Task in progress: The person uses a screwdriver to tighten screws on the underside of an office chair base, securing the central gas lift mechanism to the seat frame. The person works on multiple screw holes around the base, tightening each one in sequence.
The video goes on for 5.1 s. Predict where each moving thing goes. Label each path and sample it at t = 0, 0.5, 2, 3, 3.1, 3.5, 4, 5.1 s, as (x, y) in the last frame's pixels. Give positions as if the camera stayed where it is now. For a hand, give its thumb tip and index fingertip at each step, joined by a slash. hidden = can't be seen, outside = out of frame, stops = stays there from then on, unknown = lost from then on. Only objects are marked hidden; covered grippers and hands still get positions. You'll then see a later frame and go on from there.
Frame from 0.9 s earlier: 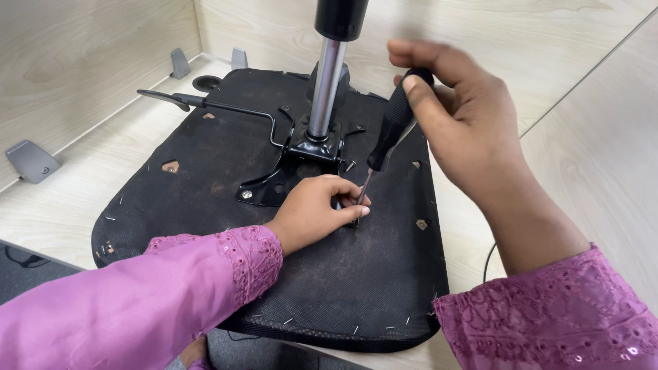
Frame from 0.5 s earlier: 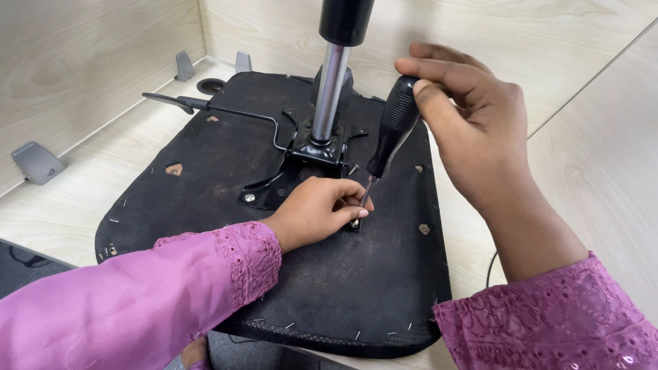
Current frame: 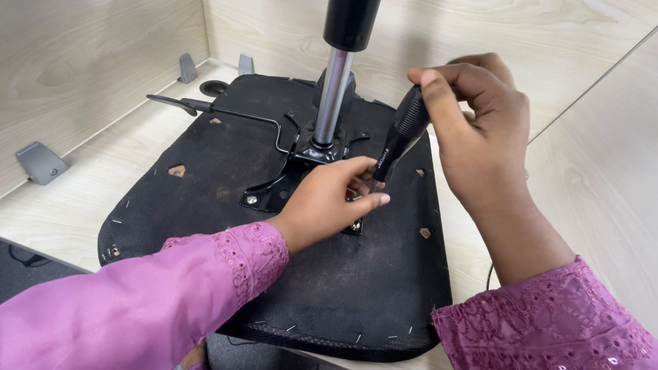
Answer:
left hand: (382, 201)/(376, 169) (383, 191)/(384, 178) (358, 225)/(363, 217) (355, 225)/(366, 212) (358, 225)/(365, 209) (359, 220)/(362, 206) (359, 217)/(364, 206) (355, 225)/(365, 216)
right hand: (419, 82)/(419, 87) (410, 88)/(413, 85) (400, 97)/(405, 84) (407, 98)/(398, 74) (402, 102)/(401, 80) (421, 101)/(409, 84) (409, 103)/(410, 76) (394, 100)/(408, 89)

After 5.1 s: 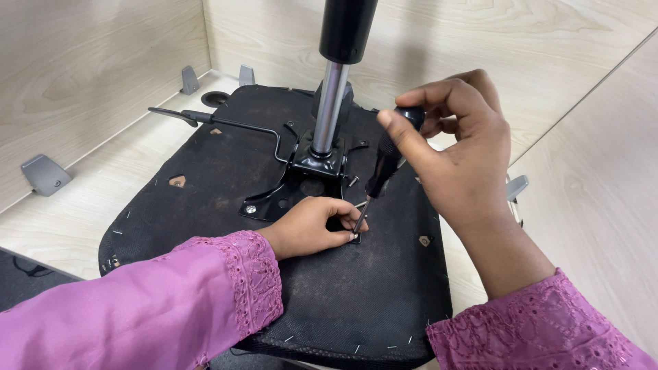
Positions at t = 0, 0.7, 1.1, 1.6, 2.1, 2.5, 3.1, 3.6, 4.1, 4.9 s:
left hand: (352, 238)/(362, 229) (350, 238)/(359, 228) (350, 236)/(360, 226) (351, 237)/(362, 228) (351, 237)/(362, 230) (351, 237)/(363, 231) (350, 237)/(359, 229) (349, 236)/(361, 228) (350, 239)/(358, 231) (353, 241)/(348, 229)
right hand: (389, 118)/(403, 107) (393, 125)/(395, 96) (400, 121)/(401, 103) (399, 122)/(408, 105) (381, 125)/(400, 100) (391, 130)/(401, 109) (380, 123)/(408, 106) (383, 116)/(405, 106) (385, 119)/(405, 106) (405, 119)/(407, 115)

